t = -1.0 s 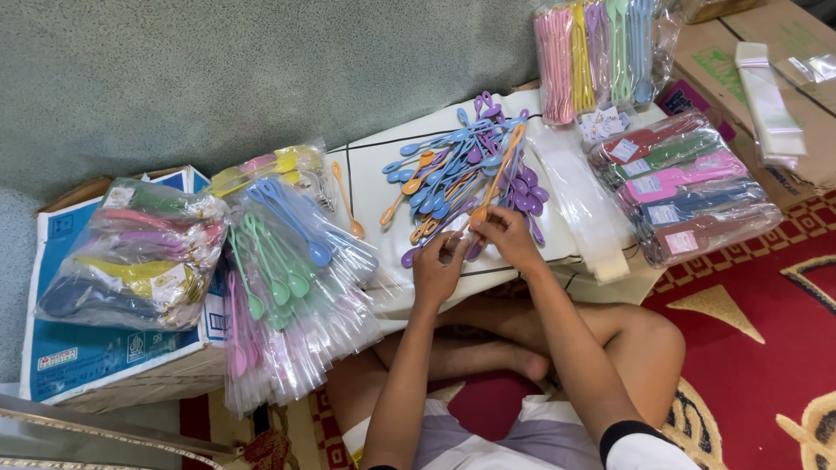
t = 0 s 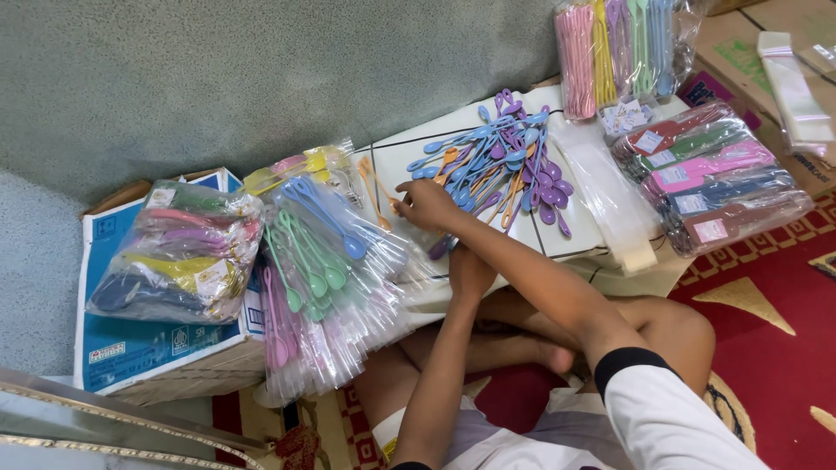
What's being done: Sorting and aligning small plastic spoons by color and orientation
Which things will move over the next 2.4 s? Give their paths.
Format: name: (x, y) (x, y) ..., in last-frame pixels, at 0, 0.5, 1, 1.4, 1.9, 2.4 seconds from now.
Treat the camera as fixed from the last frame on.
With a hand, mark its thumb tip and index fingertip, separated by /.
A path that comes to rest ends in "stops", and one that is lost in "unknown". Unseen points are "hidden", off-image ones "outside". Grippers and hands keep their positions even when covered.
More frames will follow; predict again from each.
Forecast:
left hand: (493, 248)/(488, 245) (495, 244)/(491, 242) (497, 240)/(493, 238) (498, 237)/(494, 235) (500, 238)/(500, 234) (500, 240)/(501, 233)
right hand: (397, 205)/(394, 190) (394, 211)/(392, 192) (397, 216)/(387, 199) (393, 212)/(387, 206) (541, 159)/(535, 145) (579, 176)/(582, 176)

